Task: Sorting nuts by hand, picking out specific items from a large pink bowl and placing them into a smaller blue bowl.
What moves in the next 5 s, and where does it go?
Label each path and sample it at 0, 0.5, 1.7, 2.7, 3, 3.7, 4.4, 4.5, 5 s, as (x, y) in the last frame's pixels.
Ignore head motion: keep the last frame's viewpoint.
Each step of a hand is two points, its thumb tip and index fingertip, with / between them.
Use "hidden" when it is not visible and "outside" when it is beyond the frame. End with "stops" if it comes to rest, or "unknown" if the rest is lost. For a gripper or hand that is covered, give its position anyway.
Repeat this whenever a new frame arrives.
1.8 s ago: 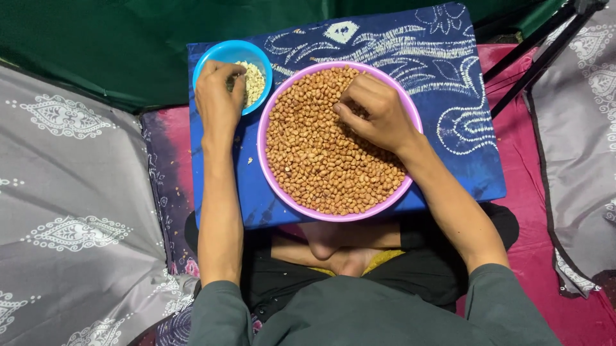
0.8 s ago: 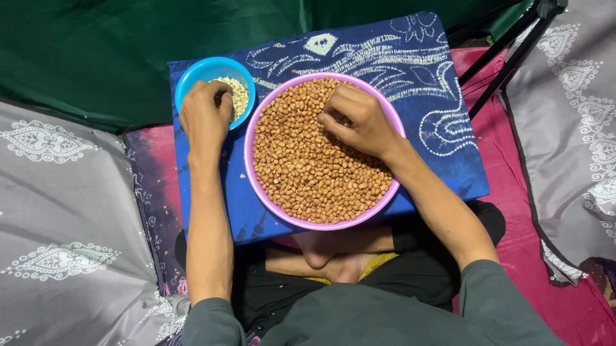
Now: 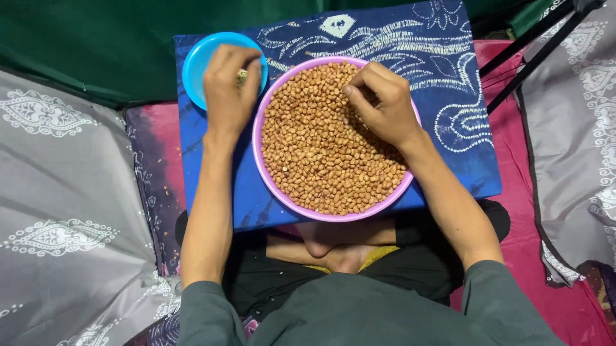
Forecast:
left hand: (257, 64)/(259, 55) (322, 106)/(325, 86) (319, 98)/(321, 92) (321, 97)/(326, 92) (320, 98)/(321, 90) (313, 96)/(313, 91) (313, 95)/(314, 89) (311, 93)/(315, 84) (308, 91)/(313, 82)
right hand: (348, 89)/(351, 93) (365, 64)/(361, 74) (363, 68)/(337, 92) (332, 111)/(325, 109) (358, 81)/(347, 88) (386, 92)/(385, 83) (357, 80)/(337, 105) (349, 74)/(331, 101) (349, 90)/(341, 88)

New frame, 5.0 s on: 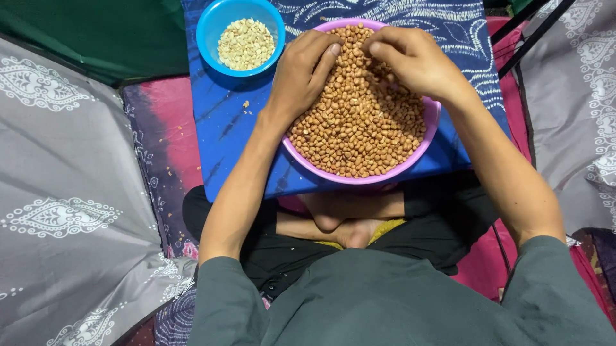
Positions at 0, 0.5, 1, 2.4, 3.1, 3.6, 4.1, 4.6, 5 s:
pale split peanut: hidden hidden hidden hidden hidden (357, 91) (357, 88) (355, 74) (350, 74)
left hand: (337, 49)/(340, 41) (337, 52)/(342, 44) (340, 54)/(343, 47) (353, 73)/(358, 50) (254, 7)/outside (323, 55)/(326, 48) (333, 68)/(338, 59) (343, 80)/(351, 68) (353, 80)/(359, 65)
right hand: (376, 50)/(366, 49) (364, 106)/(359, 98) (372, 98)/(374, 97) (371, 71)/(366, 71) (382, 22)/(383, 21) (373, 95)/(363, 85) (367, 99)/(363, 84) (362, 80)/(374, 79) (353, 73)/(351, 71)

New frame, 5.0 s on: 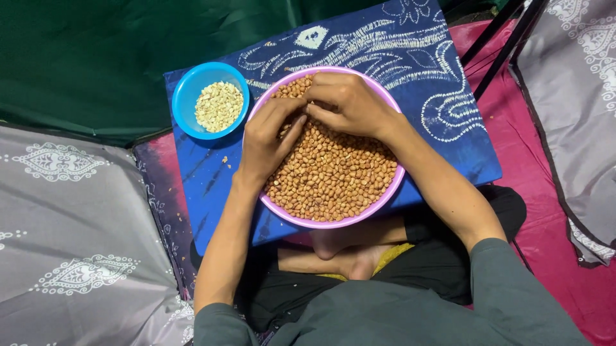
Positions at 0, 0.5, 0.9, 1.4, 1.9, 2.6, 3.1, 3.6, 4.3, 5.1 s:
pale split peanut: (306, 108) (301, 109) (289, 102) hidden hidden hidden hidden hidden hidden hidden
left hand: (304, 115)/(305, 102) (299, 111)/(296, 102) (283, 101)/(290, 94) (258, 91)/(256, 85) (193, 81)/(193, 73) (182, 85)/(178, 75) (263, 103)/(261, 109) (301, 155)/(310, 144) (311, 154)/(308, 147) (222, 89)/(221, 85)
right hand: (308, 106)/(307, 104) (304, 109)/(310, 110) (300, 108)/(308, 106) (306, 104)/(310, 101) (306, 99)/(311, 99) (304, 99)/(309, 99) (309, 94)/(310, 94) (313, 95)/(313, 93) (311, 96)/(311, 94) (328, 148)/(312, 143)

